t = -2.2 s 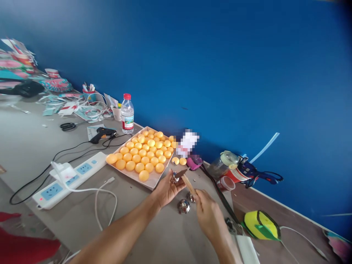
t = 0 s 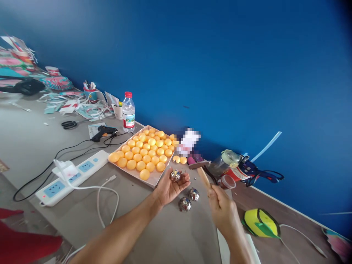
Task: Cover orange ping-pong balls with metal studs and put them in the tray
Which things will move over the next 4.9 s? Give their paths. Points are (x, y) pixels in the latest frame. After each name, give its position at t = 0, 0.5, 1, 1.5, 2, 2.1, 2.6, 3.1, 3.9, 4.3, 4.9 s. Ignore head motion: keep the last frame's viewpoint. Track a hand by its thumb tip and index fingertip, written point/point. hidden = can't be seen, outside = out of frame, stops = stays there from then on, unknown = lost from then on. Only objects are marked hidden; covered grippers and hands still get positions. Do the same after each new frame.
wooden-handled hammer: (205, 180) (211, 181) (213, 180) (214, 195) (212, 197) (212, 197) (211, 198) (211, 198) (209, 185) (207, 183) (194, 184)
metal-studded ball: (175, 176) (182, 180) (183, 182) (180, 179) (186, 186) (187, 187) (188, 190) stops
metal-studded ball: (185, 204) (185, 204) (185, 204) (185, 204) (185, 204) (185, 204) (185, 204) (187, 202) (176, 174) (177, 175) (180, 178)
left hand: (172, 166)/(181, 173) (187, 183)/(187, 177) (185, 176)/(188, 179) (185, 181)/(183, 173) (184, 189)/(188, 182) (182, 190)/(189, 184) (186, 191)/(193, 182) (194, 214)/(196, 202) (173, 167)/(176, 167) (175, 169)/(177, 166) (181, 173)/(181, 168)
right hand: (210, 191)/(205, 190) (218, 192)/(213, 190) (217, 190)/(214, 194) (214, 185)/(208, 184) (214, 186)/(207, 184) (214, 187)/(207, 186) (212, 187)/(205, 185) (212, 187)/(205, 186) (209, 195)/(209, 202) (208, 193)/(205, 196) (201, 194)/(197, 195)

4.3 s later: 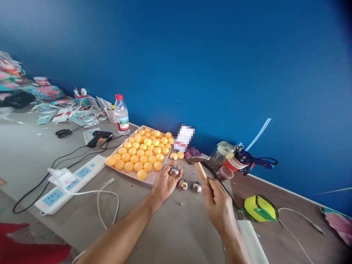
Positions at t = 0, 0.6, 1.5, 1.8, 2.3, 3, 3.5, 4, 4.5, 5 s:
wooden-handled hammer: (202, 176) (191, 178) (203, 174) (198, 176) (199, 176) (200, 174) (190, 180) stops
right hand: (204, 185)/(201, 188) (198, 187)/(195, 188) (204, 185)/(201, 183) (200, 185)/(197, 184) (201, 186)/(198, 186) (202, 185)/(199, 185) (198, 187)/(195, 189) (194, 187)/(192, 188) (192, 188)/(190, 190) (196, 188)/(193, 189)

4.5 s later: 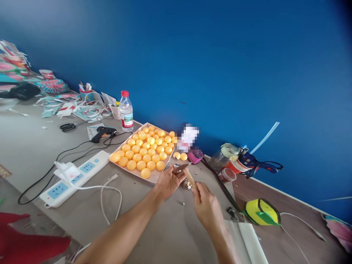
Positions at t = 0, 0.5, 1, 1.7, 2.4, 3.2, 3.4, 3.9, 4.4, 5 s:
wooden-handled hammer: (191, 180) (193, 179) (205, 174) (205, 175) (203, 176) (196, 178) (207, 174) (201, 176) (195, 177) (200, 174)
left hand: (175, 164)/(177, 166) (176, 165)/(178, 166) (179, 167)/(181, 164) (182, 169)/(182, 164) (186, 173)/(185, 167) (183, 170)/(180, 164) (185, 172)/(182, 165) stops
right hand: (196, 188)/(193, 190) (200, 188)/(196, 188) (205, 185)/(203, 185) (207, 186)/(204, 184) (207, 186)/(203, 184) (202, 186)/(199, 186) (209, 184)/(206, 183) (204, 185)/(201, 184) (202, 187)/(199, 188) (204, 185)/(201, 183)

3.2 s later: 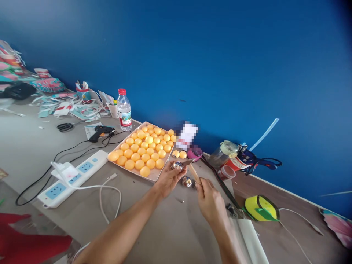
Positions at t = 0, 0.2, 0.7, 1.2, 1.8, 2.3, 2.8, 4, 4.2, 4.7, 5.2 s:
wooden-handled hammer: (195, 176) (206, 172) (200, 174) (194, 175) (199, 172) (195, 176) (201, 172) (204, 173) (197, 174) (194, 176) (204, 172)
left hand: (182, 168)/(179, 163) (185, 170)/(181, 164) (184, 170)/(181, 164) (183, 168)/(181, 165) (184, 169)/(181, 165) (185, 171)/(183, 166) (184, 170)/(182, 165) (178, 165)/(179, 164) (176, 163)/(179, 163) (171, 160)/(182, 165) (171, 160)/(182, 166)
right hand: (201, 184)/(198, 184) (208, 182)/(205, 181) (203, 183)/(201, 183) (201, 185)/(198, 187) (204, 183)/(201, 181) (201, 184)/(199, 185) (205, 182)/(202, 181) (210, 183)/(206, 181) (203, 185)/(199, 186) (199, 184)/(196, 186) (205, 184)/(202, 185)

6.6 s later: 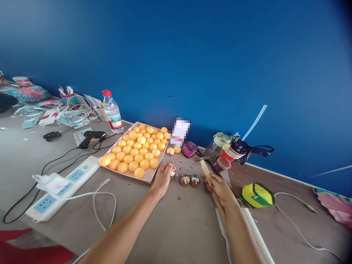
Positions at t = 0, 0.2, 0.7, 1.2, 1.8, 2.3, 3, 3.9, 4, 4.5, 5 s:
wooden-handled hammer: (210, 180) (209, 181) (209, 180) (209, 181) (209, 180) (207, 173) (209, 171) (192, 173) (191, 173) (190, 173) (195, 169)
metal-studded ball: (185, 180) (185, 180) (185, 180) (186, 181) (178, 169) (168, 163) (177, 178) hidden hidden hidden (175, 181)
metal-studded ball: (173, 172) (172, 169) hidden hidden hidden (183, 189) stops
metal-studded ball: (195, 180) (195, 180) (195, 180) (195, 180) (195, 180) (195, 180) (195, 180) (184, 176) (184, 176) (181, 174) (173, 163)
left hand: (173, 164)/(174, 169) (171, 164)/(171, 164) (177, 176)/(183, 171) (187, 190)/(192, 176) (182, 174)/(180, 162) (175, 166)/(169, 157) (183, 180)/(184, 173) (181, 179)/(187, 173) (181, 179)/(186, 172) (181, 179)/(183, 170) (172, 165)/(172, 158)
right hand: (206, 174)/(204, 177) (207, 174)/(204, 177) (205, 174)/(203, 178) (205, 174)/(203, 177) (205, 174)/(203, 178) (206, 172)/(202, 176) (209, 175)/(205, 175) (191, 179)/(189, 174) (191, 179)/(189, 174) (190, 178)/(187, 175) (193, 178)/(192, 170)

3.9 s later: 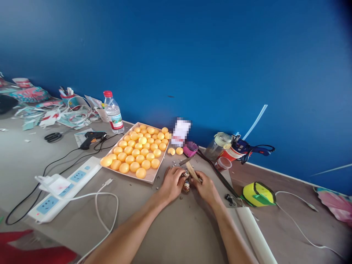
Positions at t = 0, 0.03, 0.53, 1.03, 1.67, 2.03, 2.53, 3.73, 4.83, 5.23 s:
wooden-handled hammer: (193, 173) (193, 173) (191, 173) (196, 168) (196, 169) (197, 168) (201, 168) (189, 172) (188, 174) (192, 171)
metal-studded ball: (185, 176) (185, 176) (182, 174) (174, 163) (170, 164) (175, 167) stops
left hand: (183, 178)/(188, 173) (182, 178)/(188, 172) (183, 179)/(185, 169) (174, 165)/(173, 158) (167, 159)/(172, 158) (171, 161)/(176, 159) (170, 159)/(174, 160) (171, 160)/(176, 163) (169, 158)/(177, 163) (168, 158)/(175, 163)
right hand: (193, 179)/(191, 173) (192, 179)/(190, 173) (191, 178)/(189, 175) (195, 178)/(194, 170) (197, 178)/(195, 171) (200, 177)/(197, 169) (199, 178)/(196, 170) (197, 180)/(193, 174) (196, 182)/(191, 176) (198, 182)/(194, 175)

